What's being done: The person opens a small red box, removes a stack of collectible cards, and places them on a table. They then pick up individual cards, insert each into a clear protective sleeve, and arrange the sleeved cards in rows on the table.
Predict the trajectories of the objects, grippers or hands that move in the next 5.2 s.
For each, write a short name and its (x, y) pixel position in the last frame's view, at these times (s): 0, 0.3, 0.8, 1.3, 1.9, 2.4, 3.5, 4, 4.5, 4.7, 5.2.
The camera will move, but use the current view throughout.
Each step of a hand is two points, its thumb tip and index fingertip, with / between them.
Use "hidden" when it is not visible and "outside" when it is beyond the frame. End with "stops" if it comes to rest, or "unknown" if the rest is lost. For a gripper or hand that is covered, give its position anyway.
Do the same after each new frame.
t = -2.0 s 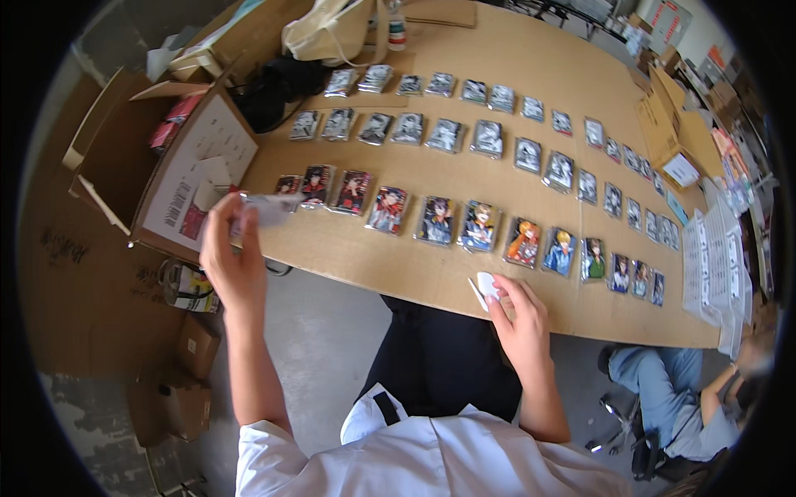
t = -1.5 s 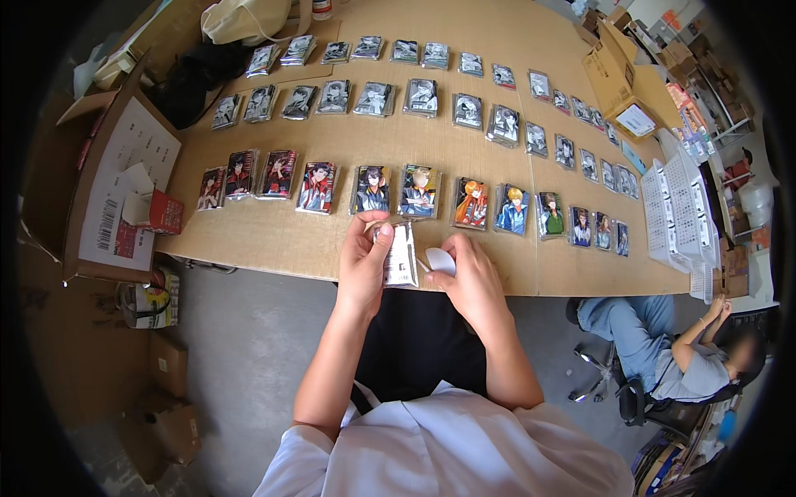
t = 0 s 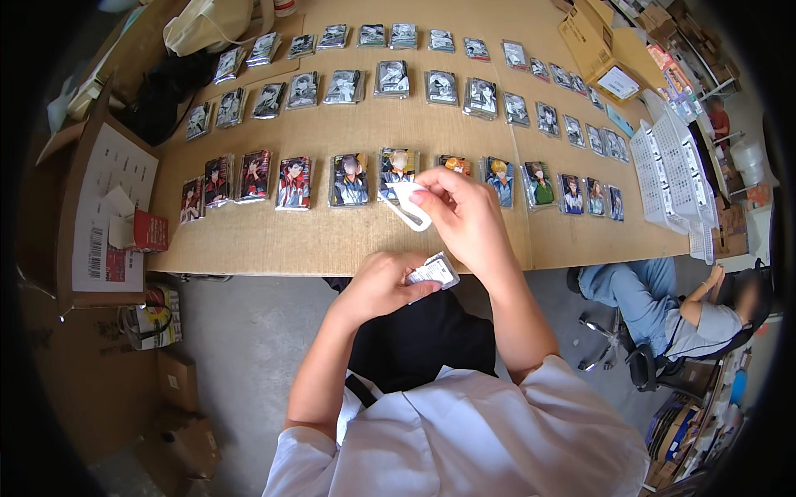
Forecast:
silver foil card pack: (432, 272) (410, 279) (395, 301) (394, 304) (381, 309) (353, 298) (337, 285) (330, 286) (333, 297) (330, 298) (343, 302)
white plastic letter opener: (409, 205) (443, 230) (443, 242) stops
left hand: (434, 281)/(425, 268) (414, 280)/(412, 275) (404, 319)/(395, 280) (368, 316)/(368, 324) (353, 314)/(349, 330) (308, 286)/(325, 276) (299, 269)/(324, 247) (288, 272)/(314, 249) (292, 282)/(317, 257) (308, 287)/(317, 259) (322, 298)/(329, 299)
right hand: (419, 197)/(422, 189) (446, 220)/(447, 213) (421, 273)/(425, 258) (428, 279)/(431, 277) (417, 286)/(406, 286) (406, 324)/(409, 309) (385, 347)/(392, 345) (371, 348)/(381, 308) (360, 330)/(370, 293) (356, 318)/(361, 287) (353, 320)/(352, 311)

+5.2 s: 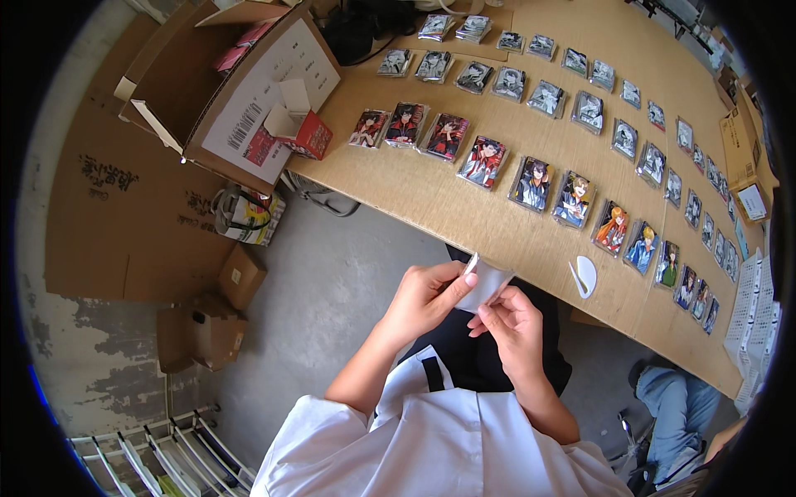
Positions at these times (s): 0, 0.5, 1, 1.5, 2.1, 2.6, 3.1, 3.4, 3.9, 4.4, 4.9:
silver foil card pack: (483, 286) (493, 298) (492, 291) (447, 226) (439, 230) hidden hidden hidden hidden hidden hidden
stack of red character cards: (368, 128) (368, 128) (358, 124) (400, 208) (419, 230) (406, 246) (422, 244) (420, 245) (423, 259) (417, 250) (365, 169)
left hand: (469, 273)/(469, 277) (366, 128)/(349, 119) (357, 132)/(341, 126) (394, 207)/(400, 194) (419, 236)/(398, 201) (423, 249)/(399, 212) (412, 243)/(407, 211) (412, 247)/(405, 213) (415, 258)/(404, 214) (422, 254)/(404, 213) (383, 176)/(365, 146)
right hand: (483, 305)/(484, 298) (500, 320)/(502, 314) (498, 314)/(501, 306) (456, 249)/(463, 227) (438, 247)/(444, 221) (415, 268)/(422, 238) (439, 260)/(436, 237) (445, 258)/(434, 238) (448, 276)/(442, 250) (433, 277)/(434, 253) (446, 295)/(441, 275)

